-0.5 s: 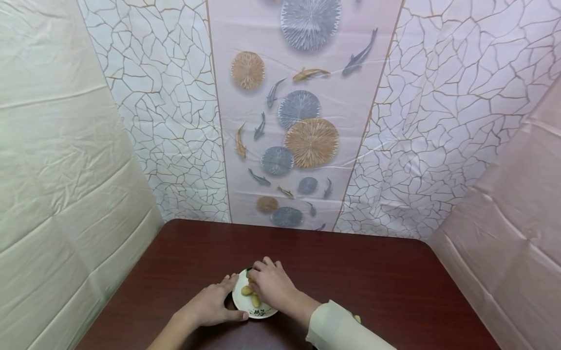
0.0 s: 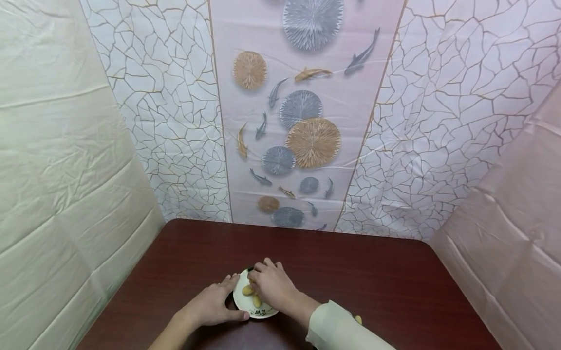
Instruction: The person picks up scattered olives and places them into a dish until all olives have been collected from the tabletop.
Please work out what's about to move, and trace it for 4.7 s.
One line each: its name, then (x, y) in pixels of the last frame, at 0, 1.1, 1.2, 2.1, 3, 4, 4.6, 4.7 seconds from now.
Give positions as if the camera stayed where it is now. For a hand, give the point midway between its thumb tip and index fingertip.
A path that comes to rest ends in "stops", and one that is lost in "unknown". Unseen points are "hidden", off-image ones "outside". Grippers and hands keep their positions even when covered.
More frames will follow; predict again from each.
right hand: (256, 282) (254, 280) (255, 280) (254, 278) (256, 285) (282, 291) (297, 294) (299, 295)

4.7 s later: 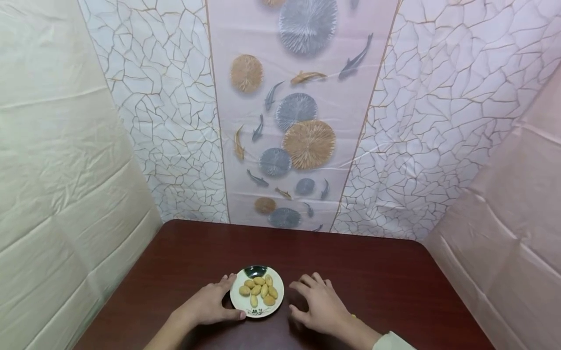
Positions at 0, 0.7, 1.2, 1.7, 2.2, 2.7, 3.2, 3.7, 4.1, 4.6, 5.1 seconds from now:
yellow olive: hidden hidden hidden hidden hidden (354, 322) (348, 318) (319, 305) (300, 303) (285, 301) (273, 303)
right hand: (295, 294) (316, 299) (329, 304) (337, 310) (345, 318) (353, 321) (347, 318) (321, 305) (302, 305) (286, 302) (275, 304)

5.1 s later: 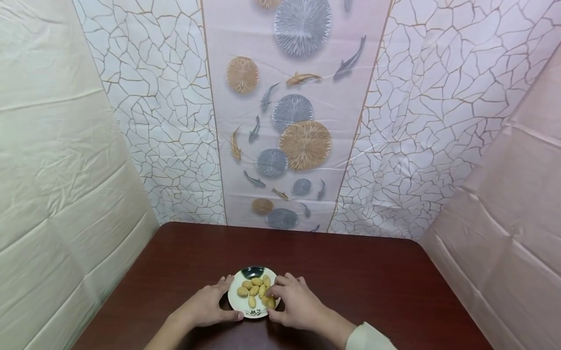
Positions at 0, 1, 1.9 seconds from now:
yellow olive: (271, 303) (261, 305) (259, 305)
right hand: (273, 304) (262, 306) (260, 306)

